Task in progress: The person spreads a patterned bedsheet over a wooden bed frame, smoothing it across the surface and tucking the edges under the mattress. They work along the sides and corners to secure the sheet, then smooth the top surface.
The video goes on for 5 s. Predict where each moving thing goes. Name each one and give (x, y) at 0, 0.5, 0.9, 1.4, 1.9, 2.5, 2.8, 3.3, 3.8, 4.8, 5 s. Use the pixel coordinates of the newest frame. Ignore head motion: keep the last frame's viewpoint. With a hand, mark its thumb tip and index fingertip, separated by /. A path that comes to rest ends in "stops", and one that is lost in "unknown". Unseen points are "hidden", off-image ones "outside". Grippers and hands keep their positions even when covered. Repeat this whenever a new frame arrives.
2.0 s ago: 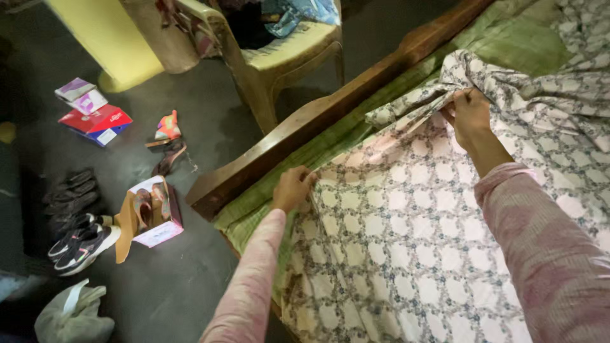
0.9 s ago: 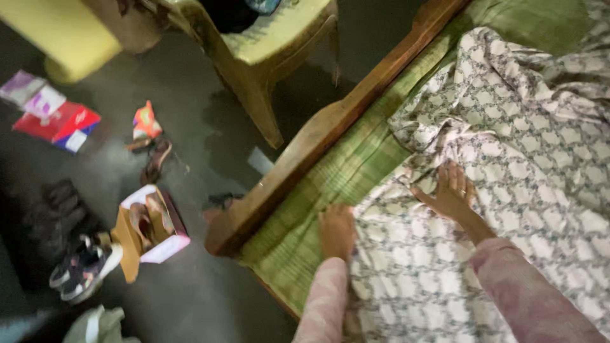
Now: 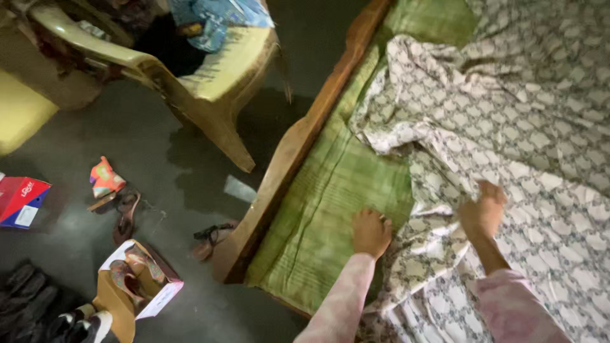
patterned bedsheet: (515, 167) (495, 174) (506, 178) (506, 219) (494, 224) (497, 237) (481, 232) (507, 249) (561, 254) (607, 265) (597, 280)
left hand: (390, 221)/(382, 217) (415, 232)/(409, 217) (403, 229)/(399, 234) (350, 213)/(361, 224) (373, 173)/(366, 161) (393, 168)/(373, 169) (400, 162)/(423, 160) (413, 104)/(420, 93) (418, 138)/(430, 107) (383, 139)/(386, 139) (387, 169)/(390, 164)
right hand: (468, 200)/(478, 183) (413, 205)/(432, 198) (436, 194)/(445, 196) (399, 184)/(396, 188) (329, 187)/(361, 170) (313, 239)/(313, 242) (302, 240)/(302, 247) (335, 249)/(343, 247) (336, 223)/(345, 236) (392, 312)/(394, 315) (365, 316)/(366, 312)

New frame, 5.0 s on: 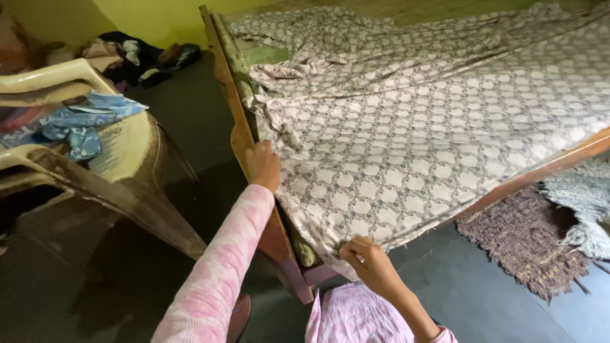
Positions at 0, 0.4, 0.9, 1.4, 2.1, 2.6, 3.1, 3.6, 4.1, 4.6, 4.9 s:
patterned bedsheet: (400, 114) (413, 117) (425, 121) (414, 128) (419, 133) (422, 135) (417, 129) (409, 126) (402, 135) (413, 135) (405, 116)
green mattress: (259, 57) (259, 57) (259, 57) (259, 57) (259, 57) (259, 57) (259, 57) (259, 57) (259, 57) (259, 72) (250, 62)
left hand: (274, 163)/(274, 161) (377, 245)/(367, 231) (352, 247)/(343, 235) (293, 245)/(295, 238) (304, 249)/(307, 245) (358, 210)/(357, 205) (374, 247)/(362, 213) (372, 244)/(361, 212) (377, 239)/(358, 216) (358, 211)/(360, 208) (345, 184)/(344, 178)
right hand: (343, 254)/(342, 253) (440, 216)/(451, 216) (433, 229)/(421, 231) (426, 247)/(415, 244) (386, 260)/(381, 263) (365, 277)/(361, 280) (408, 263)/(394, 256) (416, 268)/(402, 262) (409, 273)/(404, 272) (411, 264)/(412, 265) (382, 235)/(417, 211)

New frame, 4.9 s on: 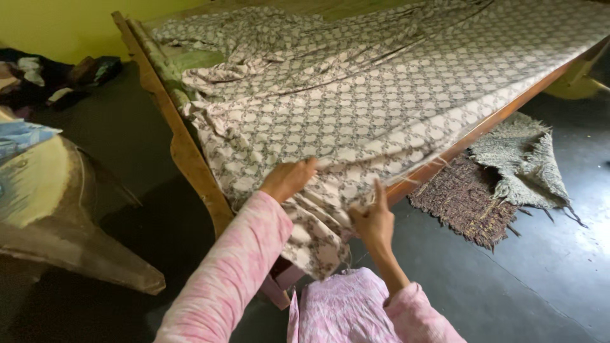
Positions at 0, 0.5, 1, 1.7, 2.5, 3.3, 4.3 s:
patterned bedsheet: (353, 95) (344, 84) (346, 107) (342, 110) (320, 113) (298, 113) (293, 104)
green mattress: (193, 60) (196, 58) (199, 64) (176, 78) (176, 78) (262, 186) (127, 64)
left hand: (308, 169)/(307, 163) (299, 141)/(292, 136) (314, 214)/(323, 207) (311, 231)/(308, 213) (331, 241)/(302, 240) (282, 212)/(280, 206) (268, 198)/(253, 192)
right hand: (350, 210)/(378, 182) (309, 179)/(334, 164) (304, 213)/(304, 206) (320, 245)/(309, 232) (330, 203)/(310, 186) (300, 200)/(294, 178) (319, 189)/(311, 184)

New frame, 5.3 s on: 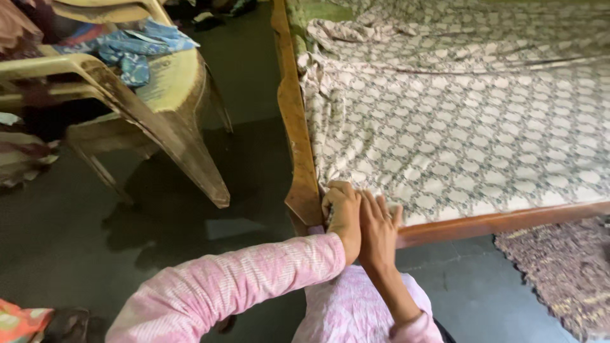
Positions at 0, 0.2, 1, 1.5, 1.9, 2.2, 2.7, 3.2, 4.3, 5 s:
patterned bedsheet: (453, 110) (451, 112) (445, 120) (437, 116) (437, 116) (439, 107) (442, 112) (424, 111) (407, 110) (413, 111)
left hand: (333, 212)/(339, 190) (345, 212)/(345, 197) (349, 202)/(349, 201) (334, 221)/(347, 207) (349, 289)/(343, 267) (361, 202)/(360, 199) (324, 107)/(320, 105) (314, 89)/(312, 86) (322, 89)/(321, 89) (318, 86)/(317, 83)
right hand: (360, 218)/(361, 192) (352, 210)/(357, 189) (360, 219)/(363, 193) (362, 223)/(360, 190) (329, 254)/(345, 211) (362, 250)/(349, 244) (439, 146)/(447, 127) (323, 137)/(330, 119) (323, 134)/(335, 120) (329, 146)/(335, 144)

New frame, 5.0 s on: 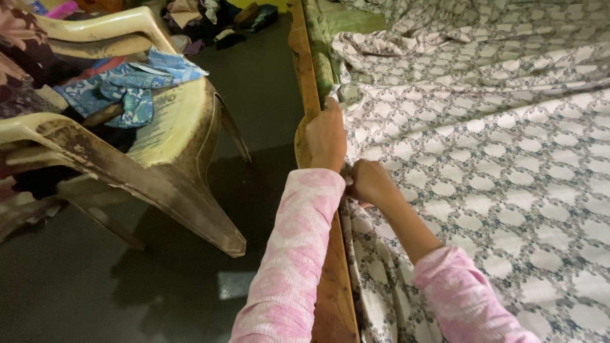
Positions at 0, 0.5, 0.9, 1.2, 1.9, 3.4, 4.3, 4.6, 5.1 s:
patterned bedsheet: (472, 152) (478, 150) (479, 141) (471, 141) (461, 140) (478, 157) (519, 161) (540, 164) (609, 192)
left hand: (332, 113)/(330, 109) (337, 111)/(334, 109) (345, 108)/(344, 100) (352, 103)/(354, 97) (388, 148)/(376, 156) (372, 151)/(343, 128) (367, 161)/(368, 147) (372, 167)/(371, 159) (361, 163)/(359, 160)
right hand: (348, 190)/(357, 186) (346, 180)/(363, 181) (379, 169)/(372, 169) (382, 162)/(372, 162) (385, 193)/(403, 179) (367, 265)/(391, 238) (465, 273)/(463, 247) (393, 278)/(401, 247) outside

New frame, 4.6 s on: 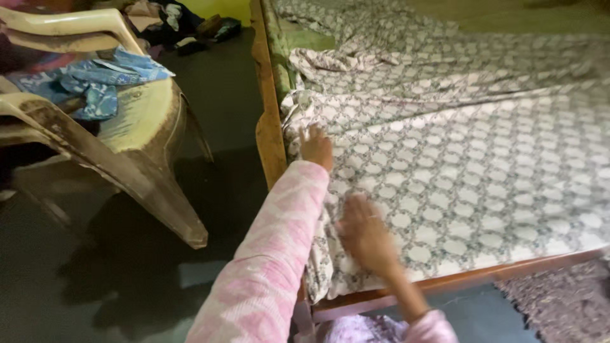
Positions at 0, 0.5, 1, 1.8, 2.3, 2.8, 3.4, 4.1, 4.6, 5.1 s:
patterned bedsheet: (443, 138) (470, 145) (451, 140) (399, 127) (366, 94) (334, 77) (348, 110) (405, 136) (432, 145) (439, 149)
left hand: (327, 148)/(327, 142) (319, 147)/(317, 146) (308, 123)/(306, 122) (307, 125)/(300, 119) (303, 96)/(297, 103) (286, 96)/(281, 85) (291, 98)/(289, 95) (312, 142)/(301, 126) (363, 135)/(355, 120) (440, 184)/(436, 163)
right hand: (344, 224)/(350, 202) (327, 295)/(319, 261) (420, 191)/(413, 176) (347, 107)/(346, 107) (308, 83)/(311, 86) (290, 52)/(290, 60) (280, 85)/(274, 86) (449, 156)/(465, 139) (337, 164)/(344, 148) (470, 192)/(483, 176)

